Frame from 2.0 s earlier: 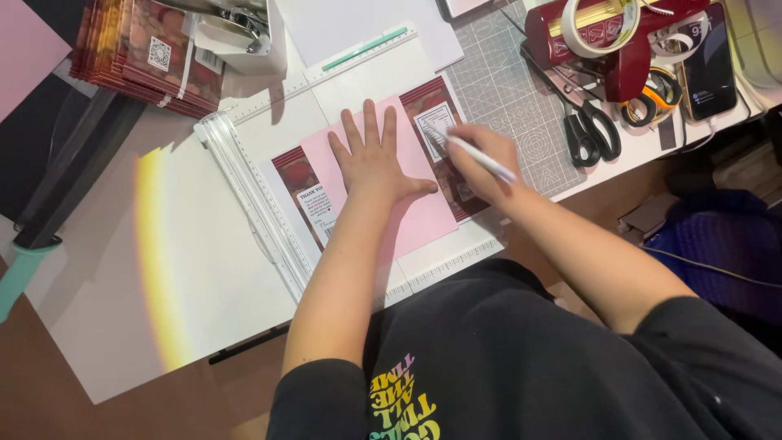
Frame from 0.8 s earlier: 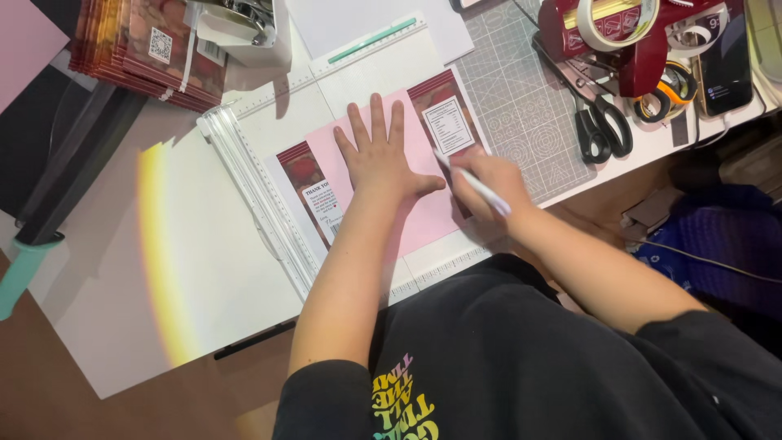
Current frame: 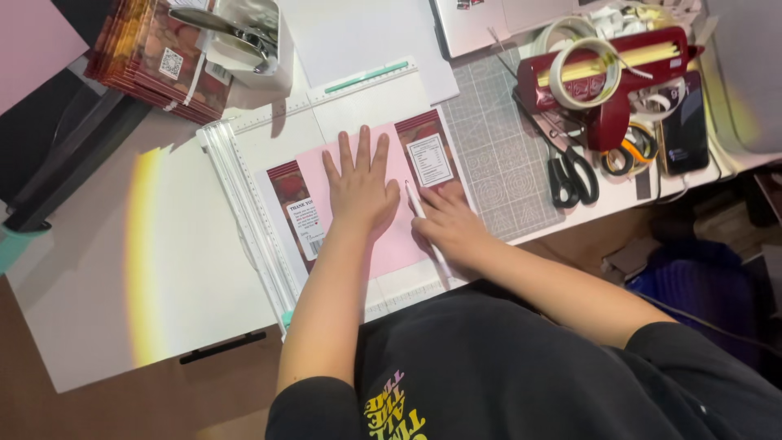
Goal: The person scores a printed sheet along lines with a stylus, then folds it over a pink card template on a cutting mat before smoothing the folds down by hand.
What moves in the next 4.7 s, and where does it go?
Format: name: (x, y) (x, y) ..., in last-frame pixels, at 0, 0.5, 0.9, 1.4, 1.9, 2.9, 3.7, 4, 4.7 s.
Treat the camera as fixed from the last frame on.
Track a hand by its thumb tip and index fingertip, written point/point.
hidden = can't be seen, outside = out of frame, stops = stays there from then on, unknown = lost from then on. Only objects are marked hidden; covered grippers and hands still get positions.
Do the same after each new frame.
white scoring stylus: (426, 230) (424, 228) (477, 185) (486, 211) (466, 242) (502, 201) (442, 140) (397, 135) (356, 136)
pink card template: (363, 205) (363, 205) (363, 205) (364, 203) (365, 202) (411, 191) (378, 183) (391, 201) (369, 200)
red printed sheet with white back: (367, 199) (367, 199) (371, 203) (372, 200) (366, 199) (414, 184) (371, 174) (381, 205) (361, 206)
left hand: (392, 183)/(383, 137) (403, 227)/(388, 203) (394, 236)/(386, 210) (386, 229)/(386, 207) (384, 231)/(389, 210) (387, 175)/(335, 95) (365, 226)/(348, 233) (392, 253)/(378, 253) (371, 215)/(334, 186)
right hand: (420, 230)/(414, 224) (418, 236)/(414, 222) (454, 193)/(474, 170) (467, 218)/(472, 201) (429, 263)/(463, 230) (475, 202)/(502, 179) (424, 147)/(424, 127) (389, 144)/(388, 130) (375, 138)/(350, 133)

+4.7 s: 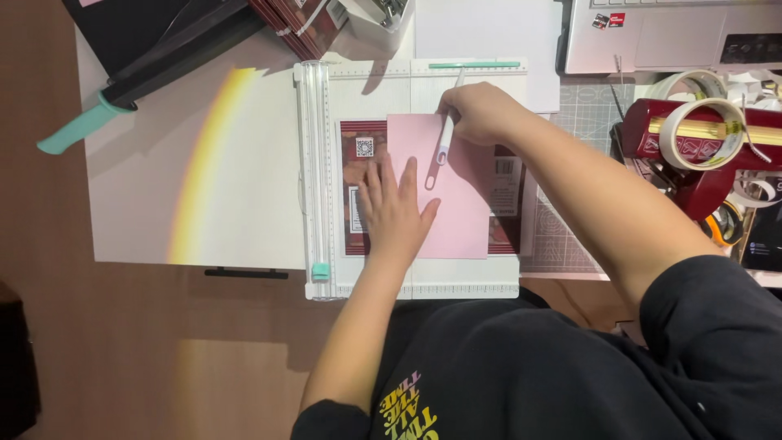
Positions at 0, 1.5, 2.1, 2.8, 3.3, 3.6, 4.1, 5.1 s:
white scoring stylus: (450, 120) (453, 109) (452, 108) (446, 140) (440, 140) (442, 138) (479, 173) (478, 203)
left hand: (435, 201)/(411, 160) (423, 170)/(378, 139) (422, 170)/(377, 136) (429, 204)/(378, 160) (425, 231)/(377, 197) (431, 220)/(400, 178) (437, 208)/(408, 160) (419, 192)/(404, 159)
right hand: (468, 127)/(443, 114) (451, 120)/(446, 108) (447, 121)/(445, 108) (426, 151)/(434, 137) (429, 150)/(437, 151) (425, 150)/(437, 145) (459, 174)/(472, 166) (467, 213)/(477, 200)

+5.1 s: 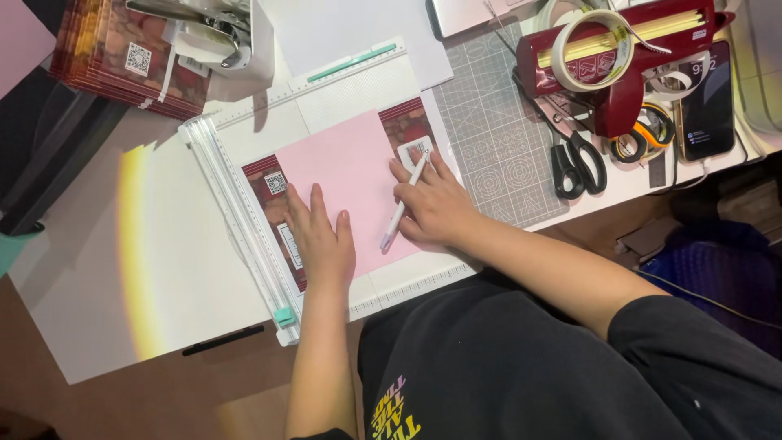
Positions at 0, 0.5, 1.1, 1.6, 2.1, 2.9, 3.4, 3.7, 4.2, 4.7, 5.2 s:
white scoring stylus: (404, 200) (399, 204) (399, 206) (403, 202) (402, 204) (403, 206) (404, 206) (426, 202) (489, 200) (439, 223) (438, 223)
left hand: (342, 212)/(316, 185) (321, 210)/(298, 185) (363, 161)/(365, 137) (375, 148)/(374, 119) stops
right hand: (398, 213)/(402, 198) (393, 220)/(398, 202) (391, 225)/(399, 199) (394, 221)/(402, 198) (393, 220)/(400, 197) (396, 218)/(402, 198) (397, 217)/(402, 199) (402, 214)/(419, 204) (462, 197)/(479, 201) (407, 250)/(433, 219) (409, 248)/(434, 222)

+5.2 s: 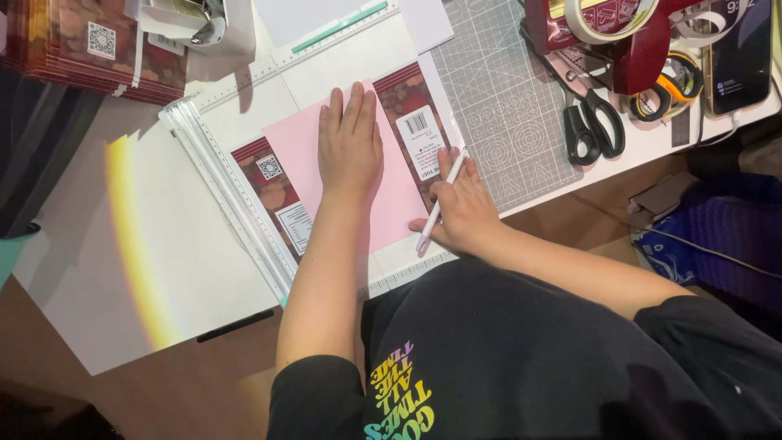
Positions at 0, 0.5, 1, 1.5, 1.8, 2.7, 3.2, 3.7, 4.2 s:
white scoring stylus: (441, 200) (441, 201) (442, 201) (442, 200) (442, 200) (416, 101) (408, 107) (416, 139) (460, 233)
right hand: (412, 229)/(437, 200) (413, 228)/(437, 199) (412, 224)/(436, 196) (412, 226)/(436, 197) (413, 219)/(436, 192) (393, 89)/(387, 81) (388, 96)/(382, 86) (397, 128)/(396, 119) (442, 224)/(441, 214)

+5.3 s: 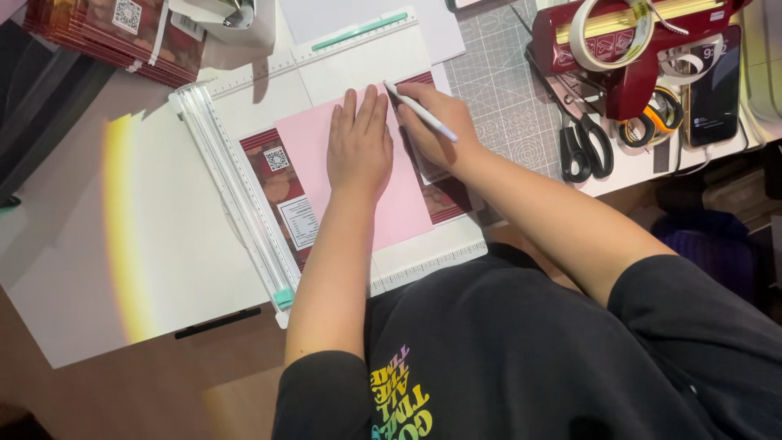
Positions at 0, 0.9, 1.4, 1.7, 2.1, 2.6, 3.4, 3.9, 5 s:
white scoring stylus: (420, 111) (486, 248) (495, 177) (504, 166) (546, 133) (582, 126) (709, 76) (653, 88) (539, 118)
pink card template: (354, 171) (355, 172) (354, 172) (358, 175) (368, 181) hidden hidden hidden hidden
red printed sheet with white back: (358, 170) (360, 168) (359, 173) (361, 173) (376, 178) (437, 155) (574, 75) (531, 82) (407, 138)
white paper trimmer and scoring board: (330, 165) (330, 165) (330, 165) (330, 165) (330, 165) (330, 165) (331, 184) (267, 227) (218, 237)
left hand: (383, 126)/(383, 96) (384, 125)/(383, 96) (379, 132)/(377, 135) (455, 241)/(409, 176) (402, 235)/(415, 205) (390, 185)/(369, 161) (455, 170)/(450, 165) (387, 198)/(381, 191) (340, 177)/(318, 158)
right hand: (403, 102)/(399, 86) (459, 246)/(455, 236) (473, 180)/(480, 158) (470, 172)/(482, 153) (512, 110)/(510, 117) (520, 146)/(510, 124) (646, 85)/(646, 82) (592, 94)/(589, 78) (501, 122)/(491, 108)

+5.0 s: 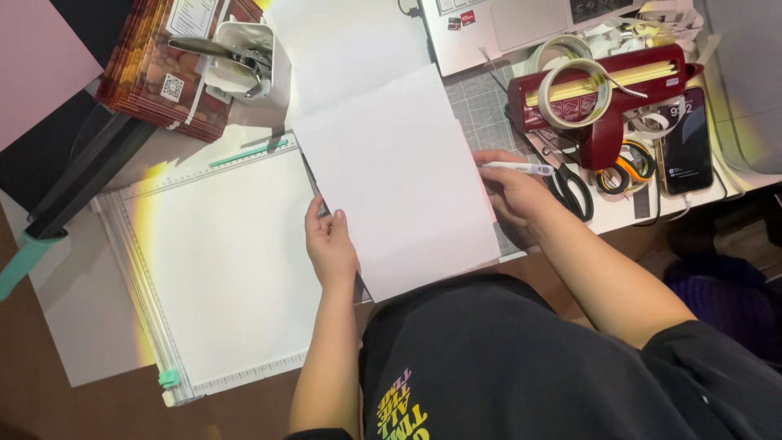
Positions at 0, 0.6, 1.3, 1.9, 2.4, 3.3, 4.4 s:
white scoring stylus: (513, 167) (494, 133) (503, 38) (418, 37) (399, 95) (400, 75) (400, 75)
pink card template: hidden hidden (398, 65) (357, 85) (360, 98) stops
red printed sheet with white back: (397, 183) (401, 183) (388, 206) (389, 213) (388, 225) (393, 219) (428, 203)
left hand: (337, 216)/(319, 200) (386, 250)/(339, 234) (360, 286)/(332, 254) (360, 292)/(336, 266) (359, 305)/(333, 281) (336, 285)/(334, 247) (442, 226)/(437, 183)
right hand: (479, 170)/(471, 158) (464, 144)/(462, 120) (470, 35)/(475, 21) (427, 64)/(419, 65) (404, 107)/(397, 102) (405, 108)/(403, 94) (505, 181)/(517, 162)

